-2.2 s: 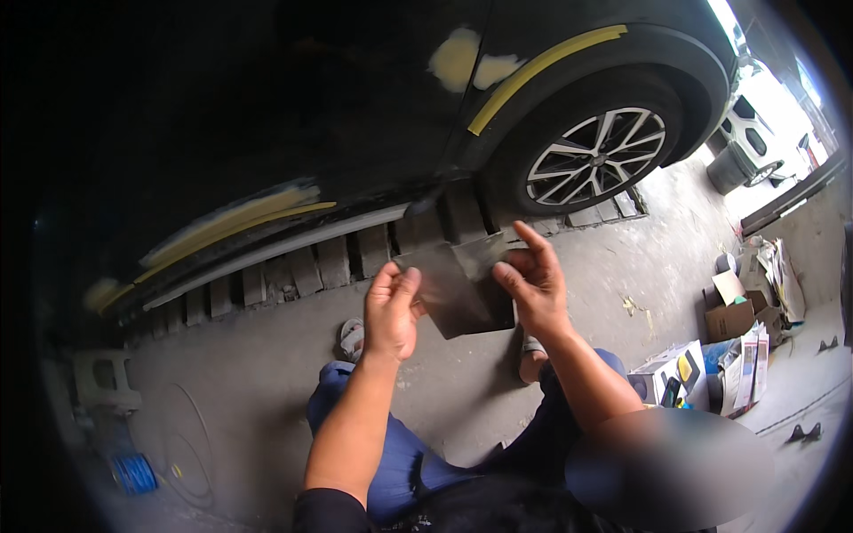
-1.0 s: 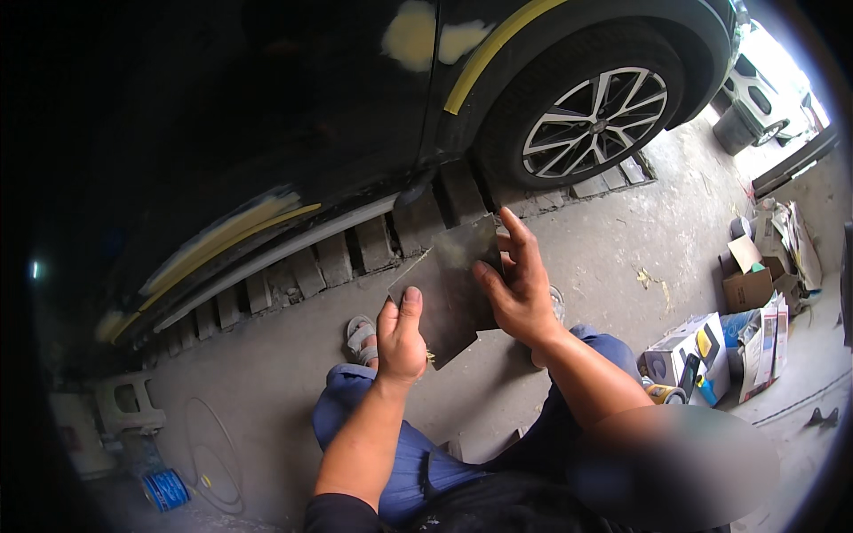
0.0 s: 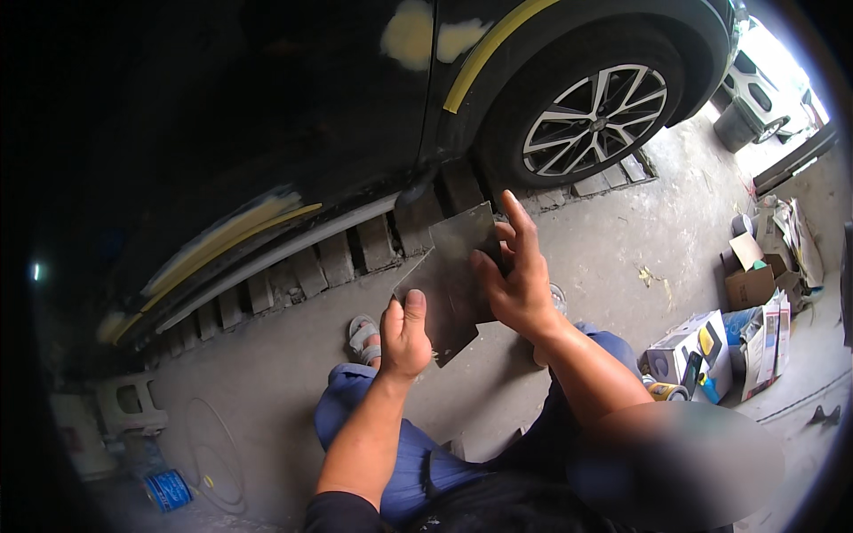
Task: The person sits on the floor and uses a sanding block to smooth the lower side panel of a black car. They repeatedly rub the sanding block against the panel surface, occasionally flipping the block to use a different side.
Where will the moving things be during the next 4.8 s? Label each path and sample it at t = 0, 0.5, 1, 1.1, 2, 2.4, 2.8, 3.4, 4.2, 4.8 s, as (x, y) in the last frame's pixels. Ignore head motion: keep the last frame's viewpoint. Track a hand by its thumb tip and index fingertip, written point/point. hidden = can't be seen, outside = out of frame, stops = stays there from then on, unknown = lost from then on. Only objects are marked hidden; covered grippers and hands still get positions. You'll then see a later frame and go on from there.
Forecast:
dark rectangular metal putty scraper: (439, 314) (447, 328) (448, 331) (443, 306) (442, 305) (444, 324) (454, 338) (423, 309) (435, 310) (442, 307)
smudged rectangular metal putty scraper: (468, 259) (464, 266) (464, 277) (516, 245) (528, 261) (512, 265) (449, 276) (490, 277) (484, 274) (480, 286)
left hand: (416, 293)/(429, 302) (422, 294)/(429, 312) (428, 292)/(437, 305) (432, 294)/(442, 291) (439, 299)/(435, 291) (436, 300)/(431, 293) (451, 311)/(454, 306) (403, 279)/(399, 295) (410, 284)/(408, 298) (396, 273)/(403, 280)
right hand: (475, 260)/(502, 199) (477, 270)/(494, 207) (481, 281)/(486, 217) (523, 235)/(550, 176) (531, 249)/(548, 192) (519, 256)/(516, 201) (462, 300)/(446, 257) (495, 271)/(489, 233) (487, 268)/(489, 227) (459, 295)/(464, 241)

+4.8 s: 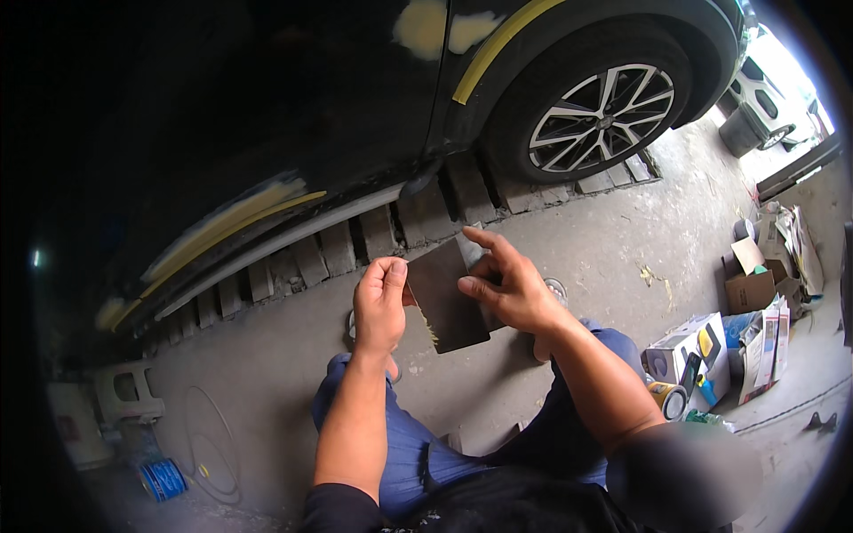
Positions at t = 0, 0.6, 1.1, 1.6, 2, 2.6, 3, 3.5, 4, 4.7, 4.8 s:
dark rectangular metal putty scraper: (446, 296) (475, 246) (431, 265) (436, 271) (435, 273) (431, 263) (429, 264) (443, 262) (441, 281) (437, 278) (435, 284)
smudged rectangular metal putty scraper: (485, 276) (511, 259) (517, 241) (484, 257) (481, 257) (456, 292) (456, 291) (454, 301) (486, 264) (462, 301) (471, 277)
left hand: (402, 261)/(408, 268) (447, 290)/(455, 289) (392, 273)/(390, 269) (418, 280)/(427, 269) (420, 287)/(430, 281) (422, 283)/(432, 276) (414, 284)/(424, 297) (423, 280)/(431, 296) (416, 286)/(422, 307) (406, 277)/(409, 309) (405, 278)/(408, 310)
right hand: (465, 285)/(470, 230) (499, 238)/(523, 201) (523, 238)/(532, 190) (492, 257)/(507, 196) (491, 253)/(514, 194) (468, 286)/(468, 234) (467, 282)/(470, 229) (461, 293)/(462, 241) (488, 256)/(503, 203) (468, 292)/(467, 241) (479, 273)/(484, 222)

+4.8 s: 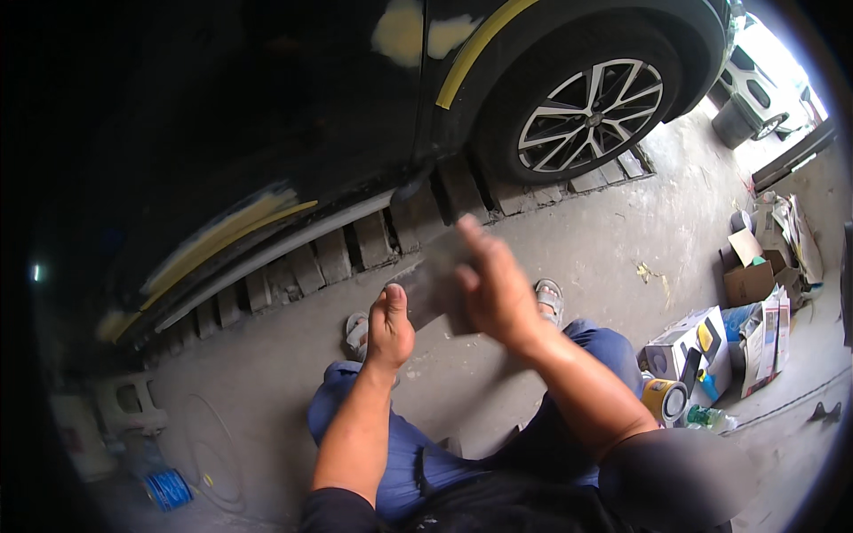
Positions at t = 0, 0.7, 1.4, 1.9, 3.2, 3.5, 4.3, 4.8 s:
dark rectangular metal putty scraper: (424, 289) (443, 283) (442, 277) (445, 279) (411, 278) (413, 277) (423, 266) (428, 263)
smudged rectangular metal putty scraper: (458, 281) (543, 232) (497, 295) (494, 298) (454, 276) (454, 276) (441, 303) (432, 313)
left hand: (393, 284)/(398, 316) (405, 283)/(397, 262) (395, 278)/(395, 265) (415, 278)/(420, 266) (398, 284)/(405, 270) (401, 285)/(410, 272) stops
right hand: (466, 276)/(469, 225) (553, 216)/(575, 168) (481, 270)/(489, 208) (478, 270)/(489, 208) (461, 272)/(476, 214) (460, 278)/(473, 220) (454, 288)/(457, 234) (452, 297)/(446, 242)

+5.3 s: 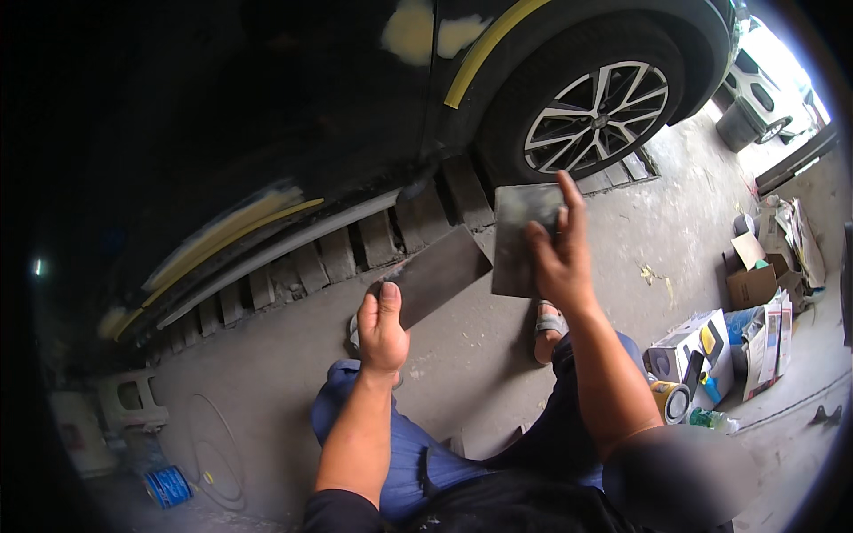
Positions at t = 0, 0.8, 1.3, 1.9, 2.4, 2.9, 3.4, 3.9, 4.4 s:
dark rectangular metal putty scraper: (433, 276) (451, 324) (462, 345) (422, 285) (438, 290) (450, 289) (403, 274) (405, 279) (382, 271)
smudged rectangular metal putty scraper: (524, 241) (504, 265) (442, 268) (502, 255) (482, 253) (474, 258) (518, 243) (478, 267) (438, 331)
left hand: (385, 286)/(401, 279) (415, 284)/(420, 292) (433, 291)/(426, 303) (366, 270)/(376, 263) (353, 268)/(359, 268) (443, 319)/(443, 266) (421, 301)/(419, 263) (403, 283)/(396, 253) (359, 313)/(387, 247)
right hand: (529, 231)/(552, 178) (511, 258)/(510, 198) (453, 306)/(440, 258) (508, 258)/(504, 217) (481, 276)/(488, 223) (468, 289)/(479, 226) (522, 240)/(529, 200) (488, 271)/(491, 227) (439, 312)/(429, 271)

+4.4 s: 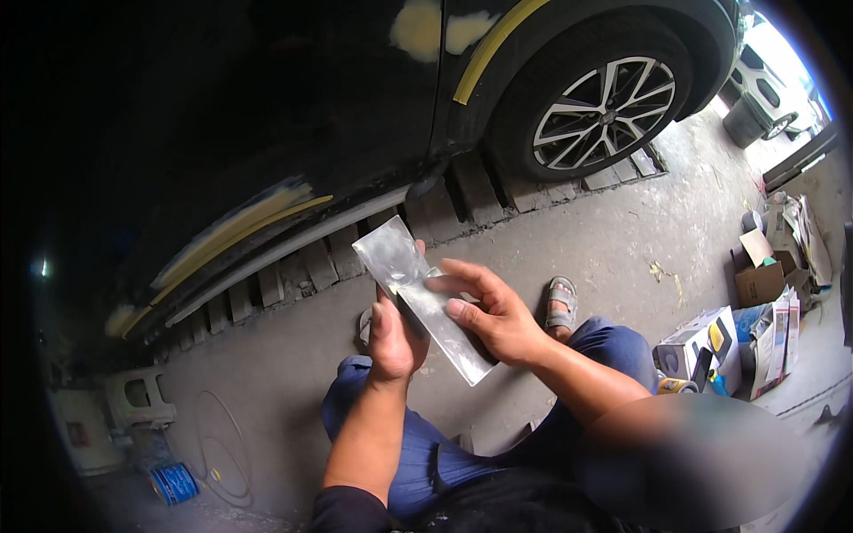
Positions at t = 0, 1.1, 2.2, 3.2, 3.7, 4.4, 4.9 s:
dark rectangular metal putty scraper: (395, 265) (414, 257) (414, 263) (427, 252) (424, 253) (413, 262) (405, 268)
smudged rectangular metal putty scraper: (450, 326) (444, 336) (440, 358) (453, 317) (448, 332) (457, 312) (465, 310)
left hand: (372, 308)/(399, 242) (397, 330)/(418, 243) (410, 322)/(414, 249) (413, 312)/(427, 259) (410, 317)/(413, 246) (412, 320)/(423, 254) (390, 274)/(401, 242)
right hand: (452, 307)/(442, 266) (442, 311)/(431, 272) (437, 324)/(424, 289) (457, 299)/(446, 267) (448, 302)/(437, 271) (464, 277)/(453, 248) (471, 284)/(463, 251)

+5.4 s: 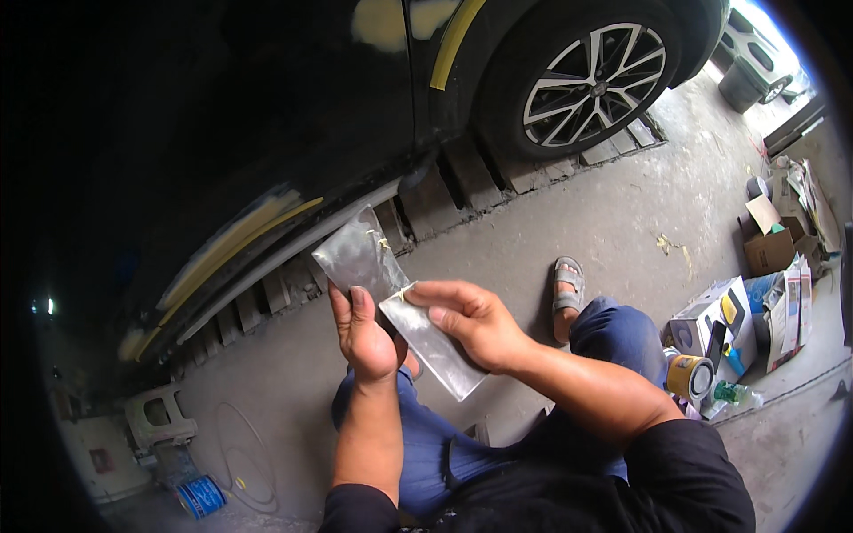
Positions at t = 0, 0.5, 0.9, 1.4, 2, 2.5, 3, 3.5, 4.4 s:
dark rectangular metal putty scraper: (364, 266) (372, 270) (369, 264) (374, 266) (373, 270) (385, 272) (402, 292) (438, 303) (405, 314)
smudged rectangular metal putty scraper: (435, 341) (444, 318) (437, 349) (438, 351) (436, 322) (446, 313) (471, 280) (491, 249) (487, 276)
left hand: (354, 289)/(338, 250) (356, 290)/(349, 249) (357, 283)/(356, 247) (383, 311)/(361, 252) (396, 304)/(380, 256) (405, 310)/(395, 263) (407, 309)/(406, 270) (421, 309)/(412, 267) (392, 256)/(401, 264)
right hand: (432, 314)/(415, 289) (438, 301)/(423, 277) (435, 319)/(418, 295) (432, 315)/(416, 291) (435, 300)/(419, 269) (448, 294)/(433, 269) (486, 263)/(465, 240) (499, 237)/(485, 211) (501, 279)/(487, 207)

